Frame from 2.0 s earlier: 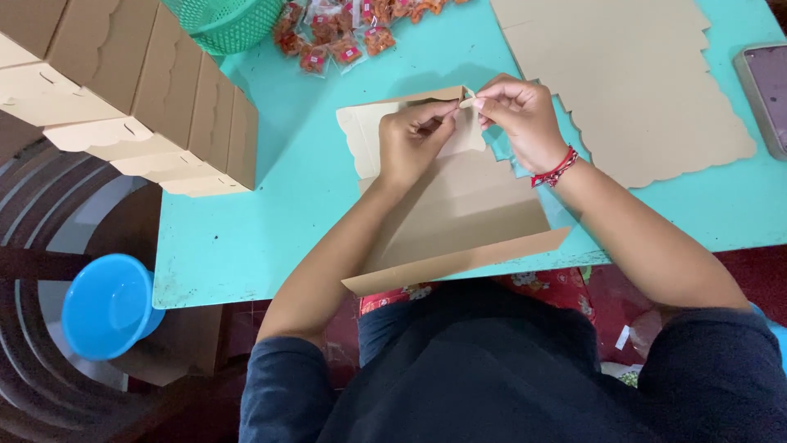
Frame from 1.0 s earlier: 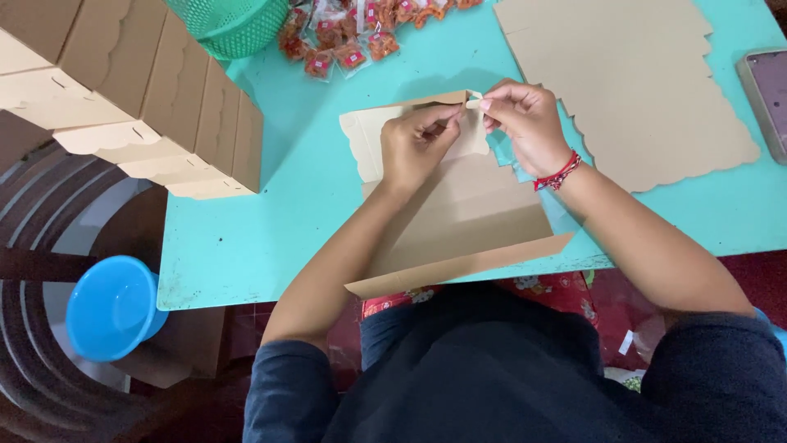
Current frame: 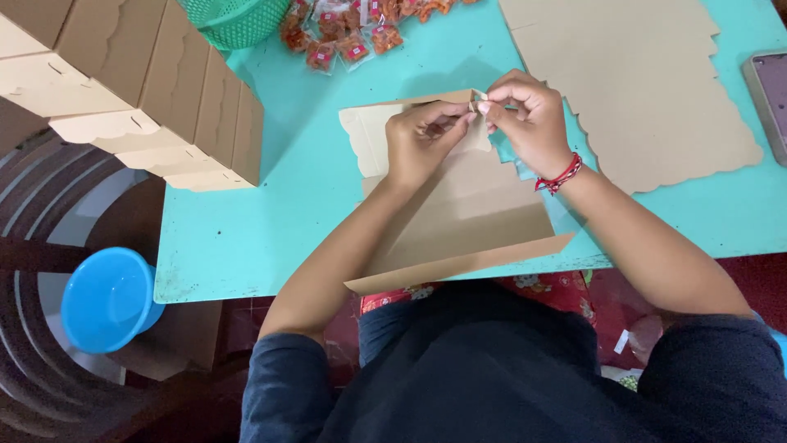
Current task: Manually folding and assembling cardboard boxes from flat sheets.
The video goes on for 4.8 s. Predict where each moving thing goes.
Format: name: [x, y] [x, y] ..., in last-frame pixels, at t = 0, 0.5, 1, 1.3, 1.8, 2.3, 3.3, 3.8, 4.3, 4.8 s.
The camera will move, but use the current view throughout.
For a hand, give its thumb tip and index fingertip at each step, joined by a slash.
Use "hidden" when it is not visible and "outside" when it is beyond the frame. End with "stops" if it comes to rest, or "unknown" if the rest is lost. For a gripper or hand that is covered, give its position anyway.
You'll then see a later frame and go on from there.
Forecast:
left hand: [470, 118]/[468, 109] [469, 114]/[468, 101] [456, 113]/[468, 104] [459, 116]/[468, 106] [477, 128]/[468, 107] [466, 114]/[470, 103] [467, 120]/[469, 110] [457, 116]/[462, 113] [468, 112]/[469, 111] [485, 138]/[490, 139]

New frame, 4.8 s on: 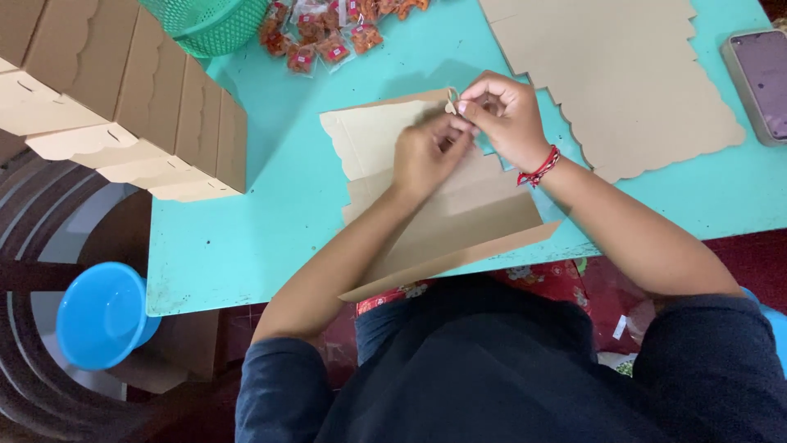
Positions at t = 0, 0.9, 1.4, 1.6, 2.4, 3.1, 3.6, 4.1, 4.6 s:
left hand: [466, 133]/[471, 134] [450, 113]/[448, 110] [444, 108]/[445, 108] [444, 109]/[446, 106] [441, 117]/[445, 109] [454, 123]/[456, 121] [445, 110]/[446, 110] [463, 121]/[460, 122] [446, 111]/[445, 110]

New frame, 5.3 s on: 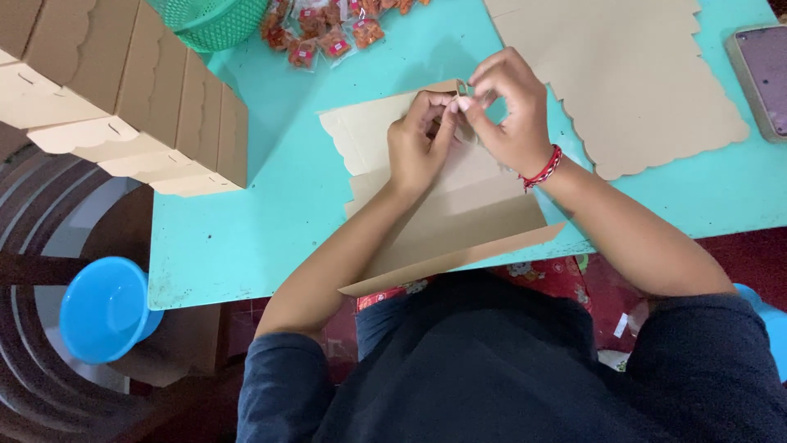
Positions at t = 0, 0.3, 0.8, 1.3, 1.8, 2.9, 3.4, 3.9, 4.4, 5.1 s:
partly folded brown cardboard box blank: [446, 196] [446, 195] [445, 194] [444, 195] [457, 172] [467, 181] [466, 180] [466, 178] [467, 182] [463, 175]
left hand: [453, 109]/[453, 106] [453, 107]/[452, 113] [454, 110]/[457, 112] [452, 109]/[451, 116] [417, 80]/[347, 47] [401, 84]/[404, 79] [393, 80]/[397, 75] [396, 81]/[400, 75] [397, 83]/[401, 78] [367, 80]/[393, 64]
right hand: [463, 93]/[476, 100] [464, 94]/[468, 103] [469, 93]/[478, 102] [473, 103]/[478, 114] [514, 72]/[522, 81] [499, 59]/[520, 80] [495, 66]/[513, 78] [502, 57]/[524, 83] [502, 63]/[523, 88] [509, 51]/[539, 79]

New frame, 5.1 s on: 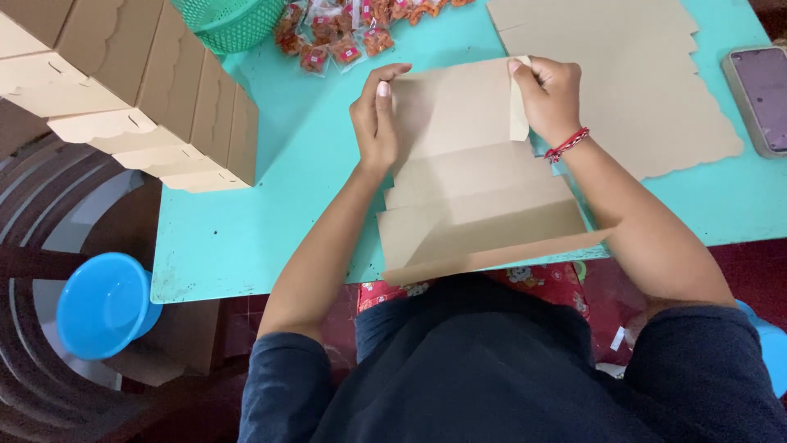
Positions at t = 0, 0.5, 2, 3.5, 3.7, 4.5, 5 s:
partly folded brown cardboard box blank: [469, 180] [468, 170] [568, 36] [385, 35] [386, 32] [393, 20] [380, 19]
left hand: [382, 84]/[406, 71] [400, 78]/[407, 76] [306, 152]/[314, 101] [499, 111]/[487, 125] [502, 119]/[493, 126] [514, 42]/[520, 77] [495, 34]/[507, 58]
right hand: [516, 63]/[544, 91] [522, 59]/[551, 88] outside/[654, 6] [521, 136]/[498, 77] [506, 72]/[513, 86] outside/[526, 17] [520, 2]/outside

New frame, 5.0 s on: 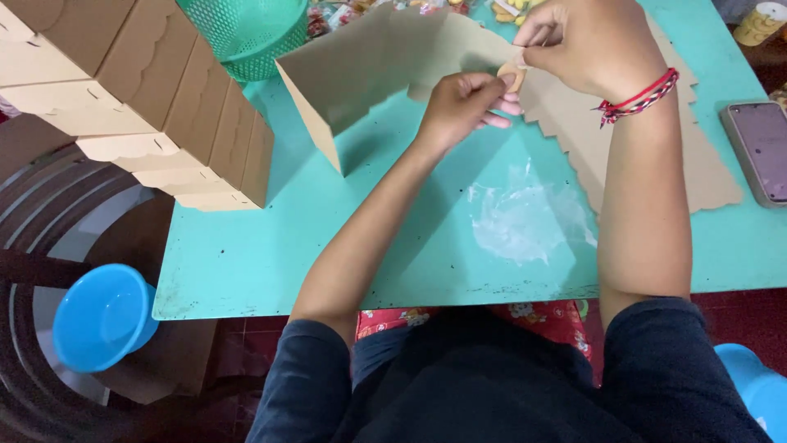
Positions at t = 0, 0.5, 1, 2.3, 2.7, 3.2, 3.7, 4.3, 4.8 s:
partly folded brown cardboard box blank: [400, 59] [379, 68] [381, 69] [385, 67] [383, 66] [375, 63] [375, 61] [371, 62] [371, 65]
left hand: [507, 79]/[517, 100] [488, 74]/[503, 74] [488, 72]/[503, 78] [490, 90]/[498, 92] [490, 101]/[486, 102] [488, 102]/[484, 105] [486, 94]/[492, 97] [480, 92]/[487, 98] [486, 97]/[490, 101]
right hand: [531, 51]/[521, 48] [522, 48]/[515, 50] [516, 56]/[506, 62] [527, 63]/[505, 70] [506, 74]/[495, 74] [498, 77]/[489, 82] [504, 68]/[495, 78] [500, 70]/[488, 78] [507, 76]/[493, 88]

